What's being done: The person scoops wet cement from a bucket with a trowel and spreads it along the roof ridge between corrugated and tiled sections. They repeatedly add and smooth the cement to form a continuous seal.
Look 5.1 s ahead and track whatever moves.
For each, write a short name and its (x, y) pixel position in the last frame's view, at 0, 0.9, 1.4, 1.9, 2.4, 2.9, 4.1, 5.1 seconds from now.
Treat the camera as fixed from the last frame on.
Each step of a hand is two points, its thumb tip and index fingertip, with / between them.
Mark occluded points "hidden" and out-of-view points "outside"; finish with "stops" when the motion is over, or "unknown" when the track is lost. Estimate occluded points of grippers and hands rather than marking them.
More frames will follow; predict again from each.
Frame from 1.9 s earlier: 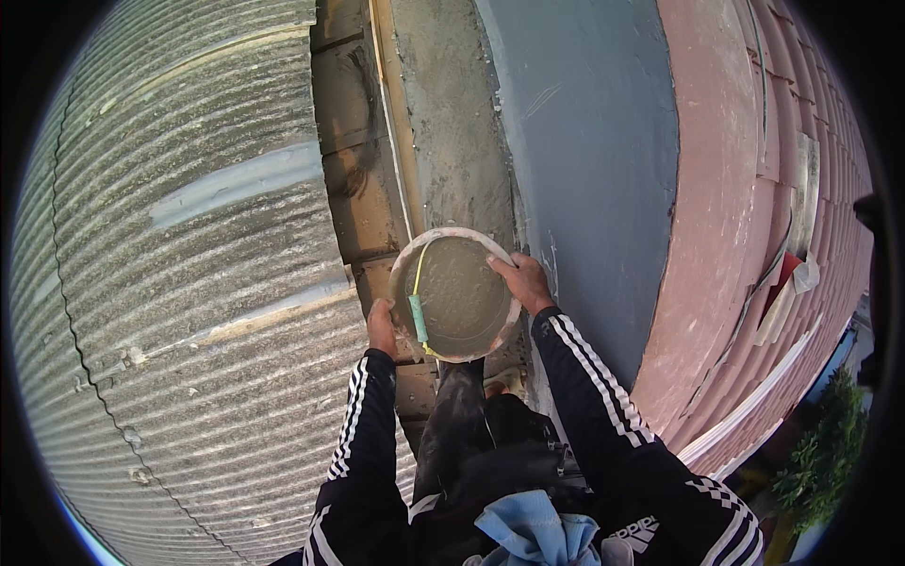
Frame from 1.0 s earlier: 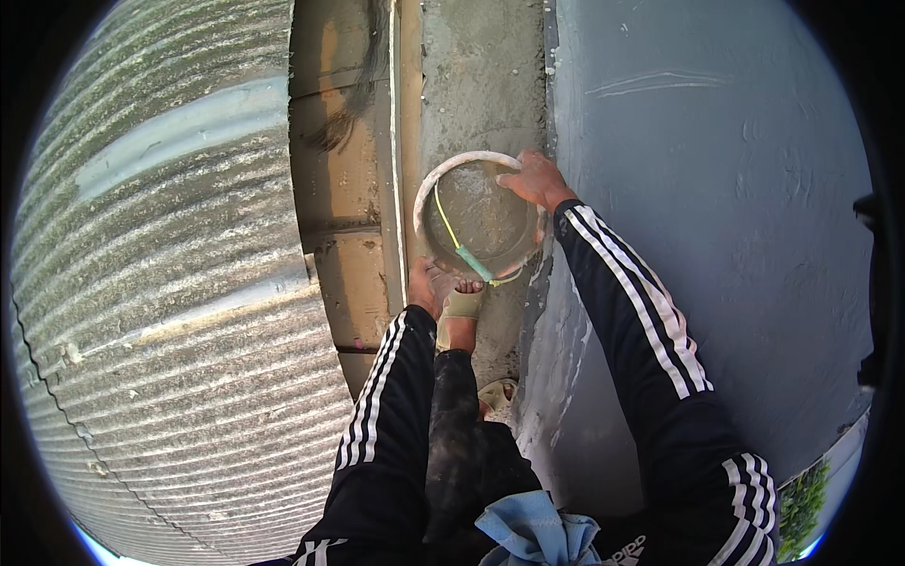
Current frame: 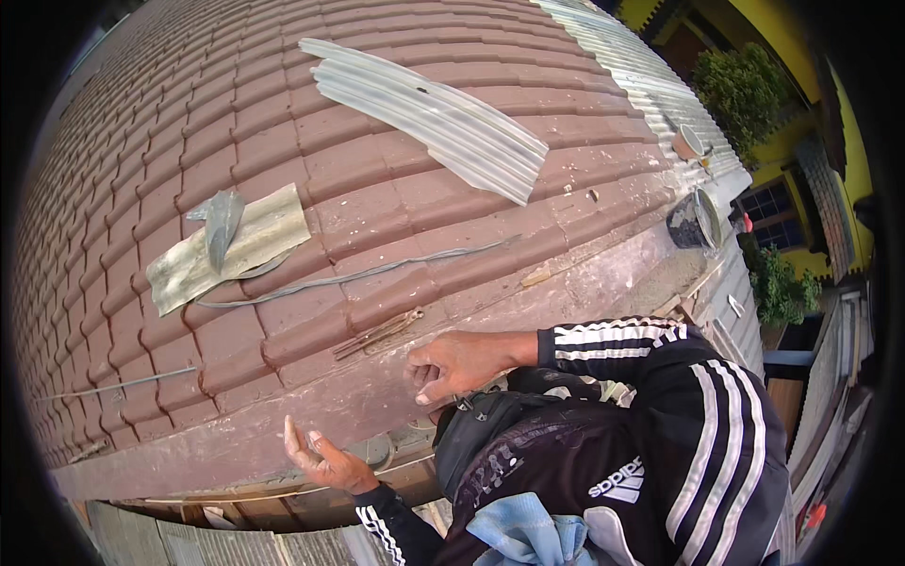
dark cement bucket with blue handle: (694, 222) (694, 222) (694, 222) (671, 235) (605, 276) (599, 283) outside outside
left hand: (315, 436)/(292, 423) (580, 330)/(582, 290) (583, 334)/(582, 298) (587, 328)/(581, 297) (550, 231)/(560, 239) (563, 248)/(555, 242) outside outside
right hand: (430, 401)/(423, 380) (712, 231)/(698, 238) (698, 235)/(694, 234) (673, 261)/(668, 261) (625, 331)/(623, 325) (650, 274)/(631, 275) (250, 560)/(260, 551) outside

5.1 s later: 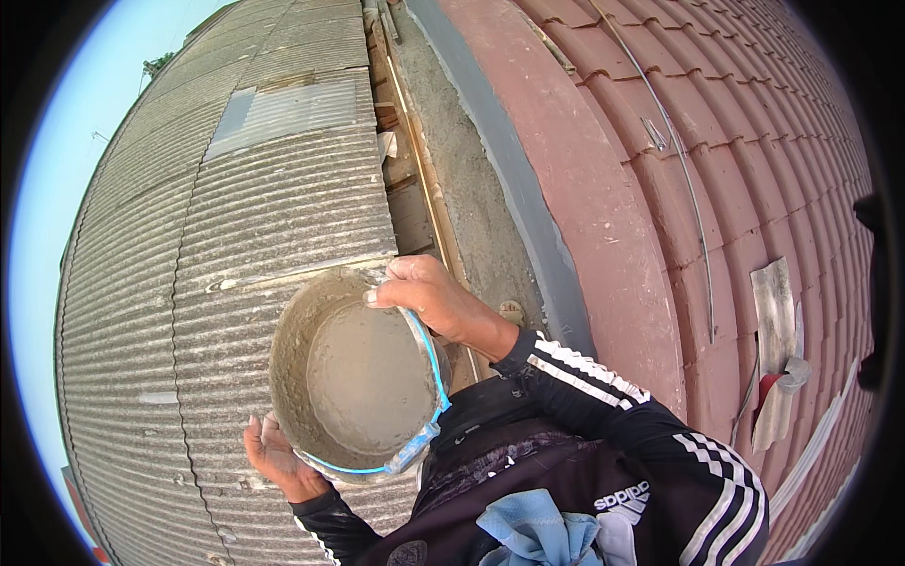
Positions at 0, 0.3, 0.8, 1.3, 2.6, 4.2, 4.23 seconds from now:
dark cement bucket with blue handle: (358, 374) (381, 195) (372, 98) (367, 60) (362, 29) (362, 11) (363, 11)
left hand: (249, 416)/(281, 400) (283, 255)/(313, 247) (292, 134)/(320, 131) (315, 85)/(326, 84) (333, 42)/(340, 42) (341, 20)/(346, 20) (341, 19)/(346, 20)
right hand: (375, 292)/(401, 307) (402, 132)/(430, 142) (396, 48)/(402, 60) (390, 34)/(398, 37) (373, 19)/(376, 20) (369, 6)/(374, 6) (369, 6)/(373, 6)

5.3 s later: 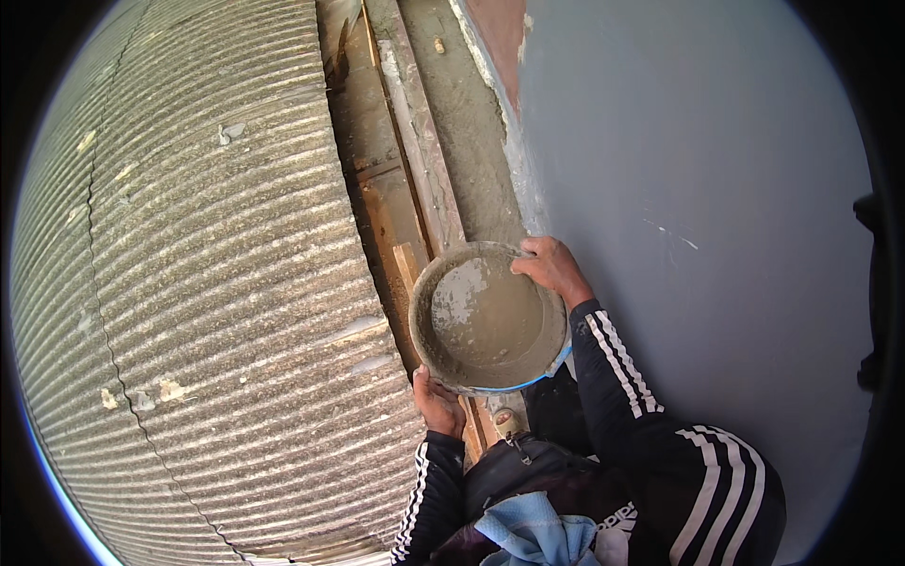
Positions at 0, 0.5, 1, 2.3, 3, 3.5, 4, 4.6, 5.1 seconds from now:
dark cement bucket with blue handle: (489, 317) (472, 286) (440, 212) (452, 81) stops
left hand: (424, 368)/(432, 360) (391, 360)/(411, 337) (363, 277)/(377, 265) (420, 73)/(421, 79) (296, 175)/(270, 181) (249, 198)/(233, 190) (266, 179)/(228, 190) stops
right hand: (517, 266)/(536, 264) (506, 214)/(519, 211) (477, 163)/(499, 165) (486, 97)/(503, 98) (474, 134)/(484, 135) (420, 132)/(444, 122) (424, 129)/(443, 119) (425, 132)/(444, 125) (424, 135)/(444, 130)

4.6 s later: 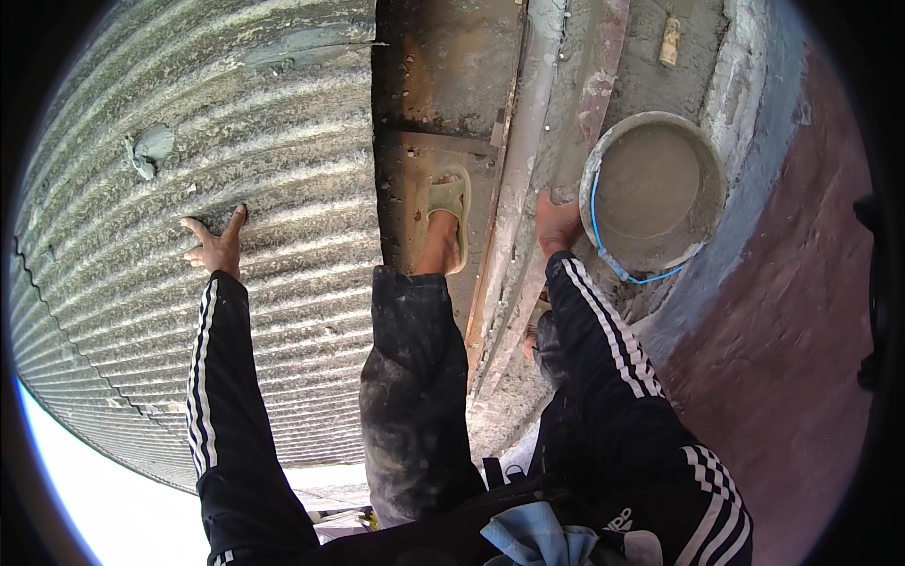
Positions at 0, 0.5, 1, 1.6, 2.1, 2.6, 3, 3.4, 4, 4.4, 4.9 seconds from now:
dark cement bucket with blue handle: (653, 194) (653, 194) (653, 194) (653, 194) (653, 194) (653, 194) (653, 194) (651, 195) (682, 107) (694, 10) (698, 10)
trowel with wooden handle: (672, 28) (672, 28) (672, 28) (672, 28) (672, 28) (672, 28) (699, 48) (700, 104) (735, 8) hidden (751, 52)
left hand: (239, 208)/(183, 222) (237, 213)/(179, 227) (237, 212)/(183, 225) (399, 124)/(342, 80) (631, 14)/outside (621, 21)/outside (623, 21)/outside (580, 75)/(570, 75) (630, 96)/(619, 102) (612, 3)/(609, 8) (637, 41)/outside
right hand: (545, 188)/(578, 185) (541, 193)/(573, 189) (543, 193)/(570, 192) (523, 222)/(547, 218) (678, 30)/(687, 42) (657, 44)/(678, 59) (692, 90)/(694, 94) (691, 133)/(694, 132) (721, 28)/(726, 28) unknown

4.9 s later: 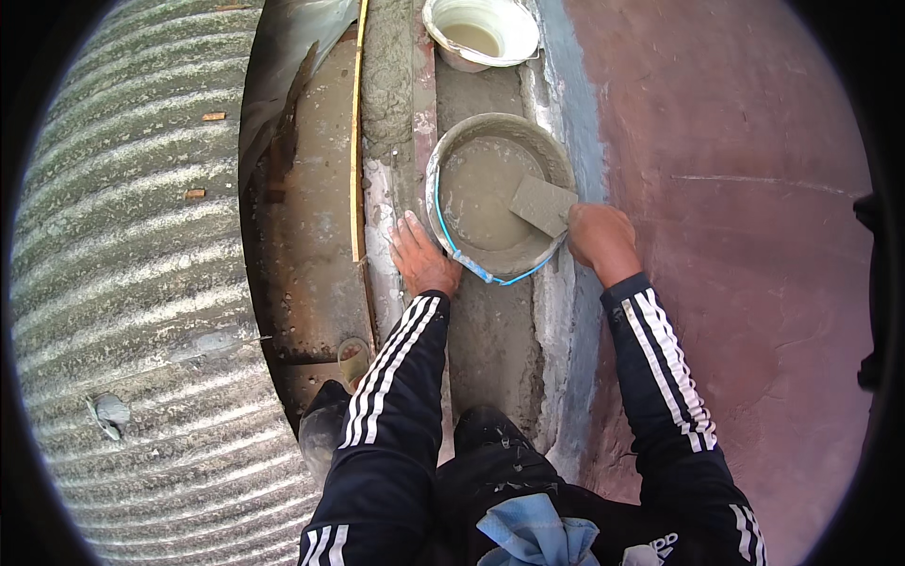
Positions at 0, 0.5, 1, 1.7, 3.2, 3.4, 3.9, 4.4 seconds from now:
trowel with wooden handle: (552, 212) (499, 226) (504, 216) (530, 189) (508, 223) (500, 209) (507, 200) (511, 195)
right hand: (575, 227)/(576, 222) (500, 233)/(511, 228) (508, 240)/(522, 225) (536, 218)/(552, 201) (510, 241)/(525, 240) (495, 220)/(509, 223) (503, 224)/(515, 215) (508, 215)/(520, 206)

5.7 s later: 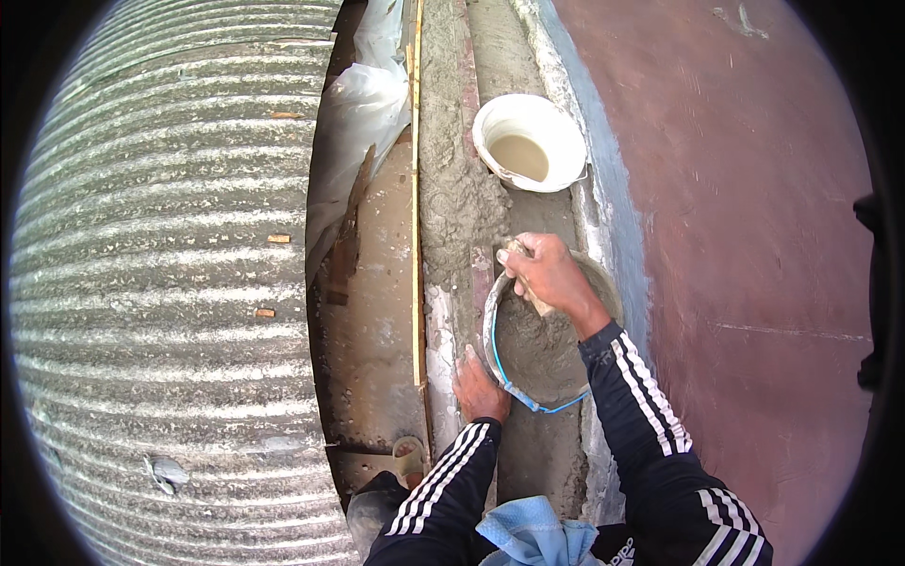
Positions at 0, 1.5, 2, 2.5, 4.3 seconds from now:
trowel with wooden handle: (501, 241) (511, 228) (576, 346) (564, 350) (466, 200)
right hand: (505, 255)/(511, 266) (517, 253)/(524, 240) (597, 356)/(597, 349) (570, 357)/(583, 348) (463, 184)/(457, 200)

